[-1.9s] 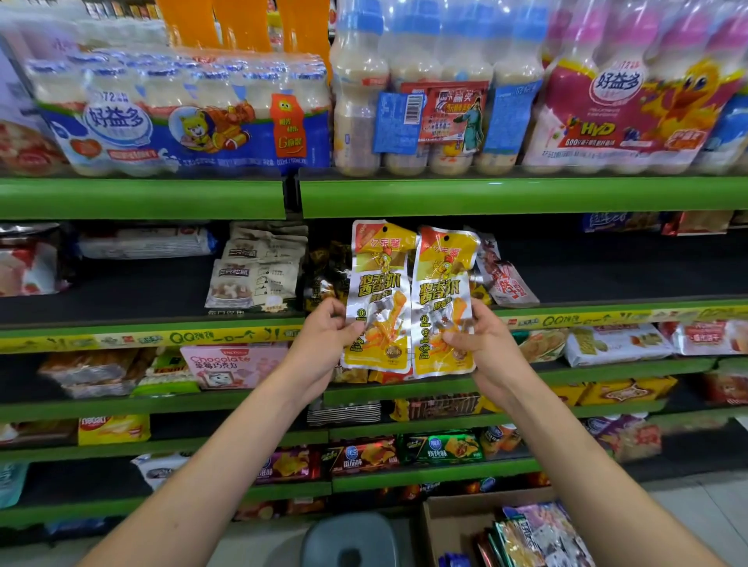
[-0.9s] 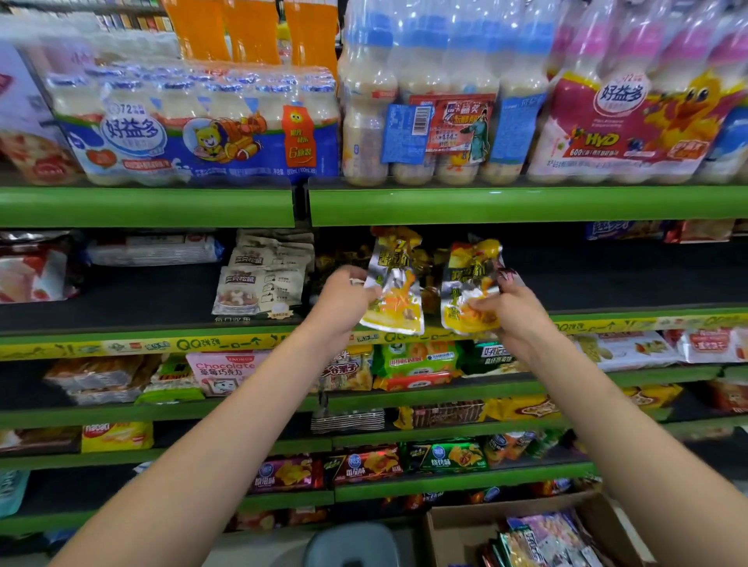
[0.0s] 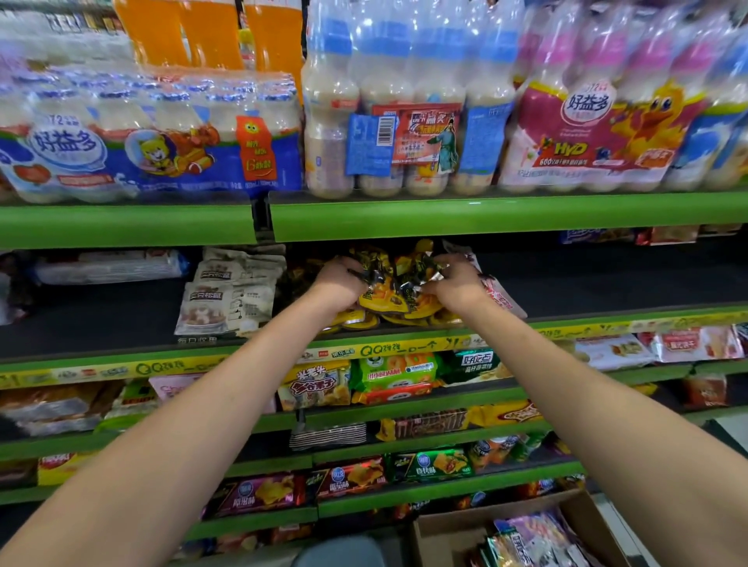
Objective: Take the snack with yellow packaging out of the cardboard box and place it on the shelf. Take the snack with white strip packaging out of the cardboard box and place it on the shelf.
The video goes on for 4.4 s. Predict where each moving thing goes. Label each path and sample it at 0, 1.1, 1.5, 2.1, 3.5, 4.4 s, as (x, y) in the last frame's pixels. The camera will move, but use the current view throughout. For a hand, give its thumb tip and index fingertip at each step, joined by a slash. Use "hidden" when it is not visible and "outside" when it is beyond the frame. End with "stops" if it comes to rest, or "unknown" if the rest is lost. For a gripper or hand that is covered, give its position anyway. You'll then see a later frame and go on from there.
left hand: (363, 288)/(362, 274) (372, 307)/(367, 283) (430, 331)/(437, 332) (576, 513)/(581, 516) outside outside
right hand: (419, 288)/(432, 260) (431, 304)/(433, 278) (460, 335)/(455, 312) (637, 536)/(626, 527) outside outside

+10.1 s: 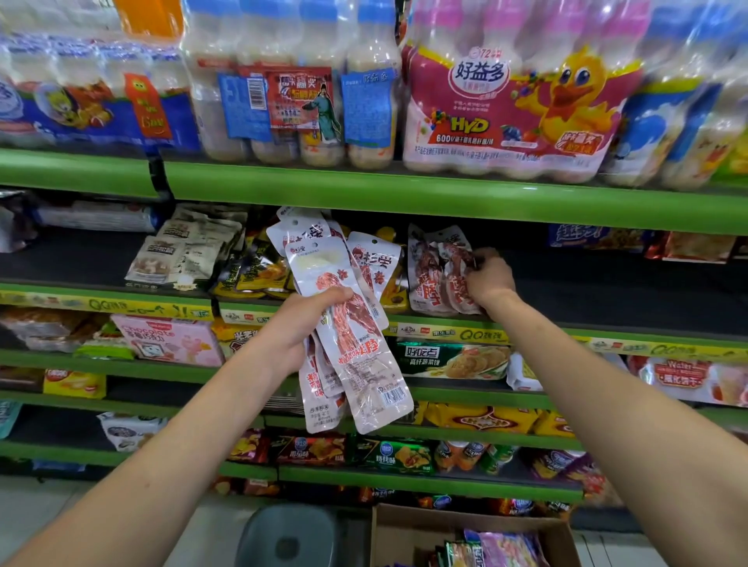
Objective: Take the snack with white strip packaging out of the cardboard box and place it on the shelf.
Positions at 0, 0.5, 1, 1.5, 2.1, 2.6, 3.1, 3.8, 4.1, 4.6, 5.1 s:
bunch of white strip snack packets: (341, 321) (354, 323) (384, 336) (408, 332) (407, 347) (369, 340) (381, 345) (387, 336) (385, 334) (383, 328) (381, 326)
white strip snack packet: (457, 271) (456, 272) (474, 270) stops
white strip snack packet: hidden hidden hidden hidden (464, 364) (493, 354) (505, 355) (504, 350) (505, 345) (501, 341) (507, 339)
left hand: (352, 294)/(351, 297) (366, 297)/(365, 301) (397, 311)/(396, 307) (430, 304)/(431, 303) (432, 340)/(425, 330) (392, 330)/(389, 318) (405, 337)/(401, 323) (413, 332)/(407, 314) (412, 326)/(407, 310) (408, 320)/(403, 304) (405, 316)/(400, 302)
right hand: (467, 266)/(472, 256) (465, 274)/(470, 261) (443, 314)/(443, 309) (413, 377)/(427, 321) (445, 348)/(439, 311) (491, 344)/(476, 332) (504, 346)/(488, 332) (502, 342)/(487, 331) (503, 337)/(487, 326) (502, 333)/(485, 321) (507, 324)/(491, 318)

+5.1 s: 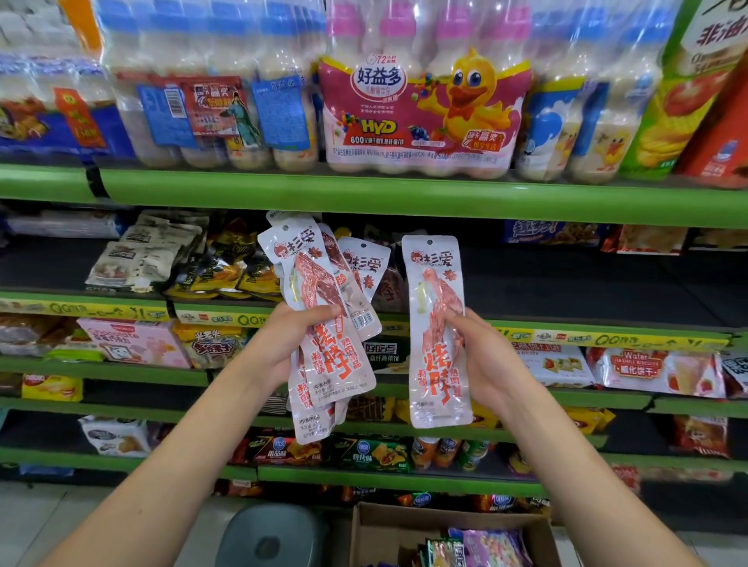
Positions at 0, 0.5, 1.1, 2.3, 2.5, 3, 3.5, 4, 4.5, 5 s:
bunch of white strip snack packets: (320, 321) (302, 320) (294, 321) (309, 320) (327, 321) (376, 330) (386, 328) (366, 318) (379, 324) (359, 321)
white strip snack packet: (436, 331) (454, 261) (440, 271) (434, 256) (443, 261) stops
white strip snack packet: hidden hidden hidden hidden hidden (408, 302) (432, 320) (452, 308) (430, 330) (428, 326)
left hand: (342, 312)/(341, 298) (326, 308)/(324, 296) (316, 308)/(315, 298) (331, 306)/(332, 294) (348, 307)/(350, 294) (399, 331)/(398, 308) (409, 321)/(407, 304) (386, 309)/(381, 292) (408, 322)/(414, 301) (386, 316)/(382, 297)
right hand: (438, 317)/(427, 311) (450, 245)/(461, 237) (438, 262)/(450, 268) (417, 268)/(420, 262) (408, 280)/(407, 294) (411, 306)/(410, 282) (420, 328)/(423, 316) (455, 316)/(455, 320) (419, 345)/(435, 305) (419, 331)/(427, 332)

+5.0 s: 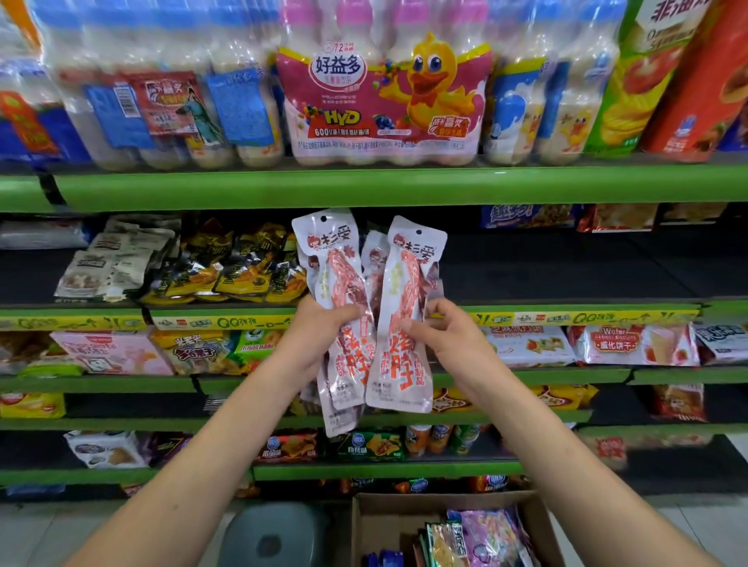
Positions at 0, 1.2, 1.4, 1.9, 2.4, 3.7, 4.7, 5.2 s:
bunch of white strip snack packets: (339, 316) (307, 304) (308, 303) (313, 305) (308, 304) (308, 305) (289, 303) (296, 303)
white strip snack packet: (415, 250) (415, 250) (415, 250) (423, 247) (395, 248) hidden hidden hidden
white strip snack packet: (404, 316) (461, 262) (456, 260) (475, 257) stops
white strip snack packet: hidden (347, 250) (347, 248) (349, 250) (334, 250) (403, 293) (361, 253) (363, 253)
left hand: (365, 309)/(361, 290) (326, 282)/(316, 274) (326, 284)/(319, 277) (332, 283)/(329, 277) (326, 280)/(322, 272) (329, 290)/(324, 274) (305, 286)/(304, 276) (314, 285)/(313, 277)
right hand: (399, 321)/(408, 322) (472, 255)/(473, 263) (431, 247)/(435, 230) (404, 264)/(410, 249) (385, 272)/(386, 253) (426, 284)/(413, 286) (384, 238)/(386, 240) (392, 250)/(388, 237)

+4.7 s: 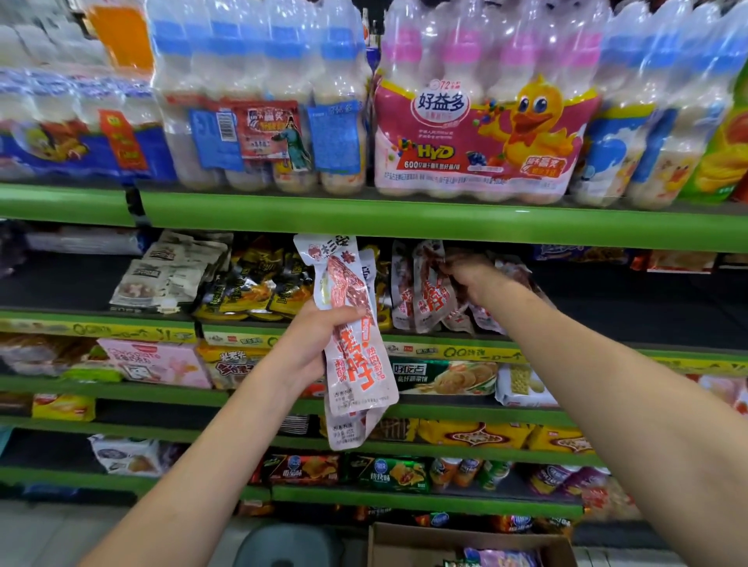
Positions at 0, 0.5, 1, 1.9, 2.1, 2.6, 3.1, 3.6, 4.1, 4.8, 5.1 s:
bunch of white strip snack packets: (349, 330) (357, 330) (377, 325) (423, 321) (433, 323) (436, 321) (448, 282) (460, 290) (462, 288) (462, 282) (462, 282)
white strip snack packet: hidden hidden hidden (495, 331) (500, 333) (514, 329) (509, 291) (499, 296) stops
left hand: (368, 314)/(365, 302) (376, 313)/(374, 304) (393, 304)/(393, 298) (428, 288)/(415, 281) (434, 293)/(433, 285) (441, 290)/(436, 278) (449, 264)/(443, 261) (456, 282)/(455, 270) (481, 302)/(473, 284) (478, 387)/(484, 381) (479, 490)/(482, 485)
right hand: (436, 265)/(436, 267) (444, 278)/(439, 264) (434, 282)/(432, 286) (504, 320)/(491, 306) (509, 322)/(496, 309) (525, 319)/(513, 308) (517, 276)/(516, 270) (511, 286)/(507, 282) (505, 292)/(505, 277) (528, 391)/(526, 368) (552, 523)/(548, 509)

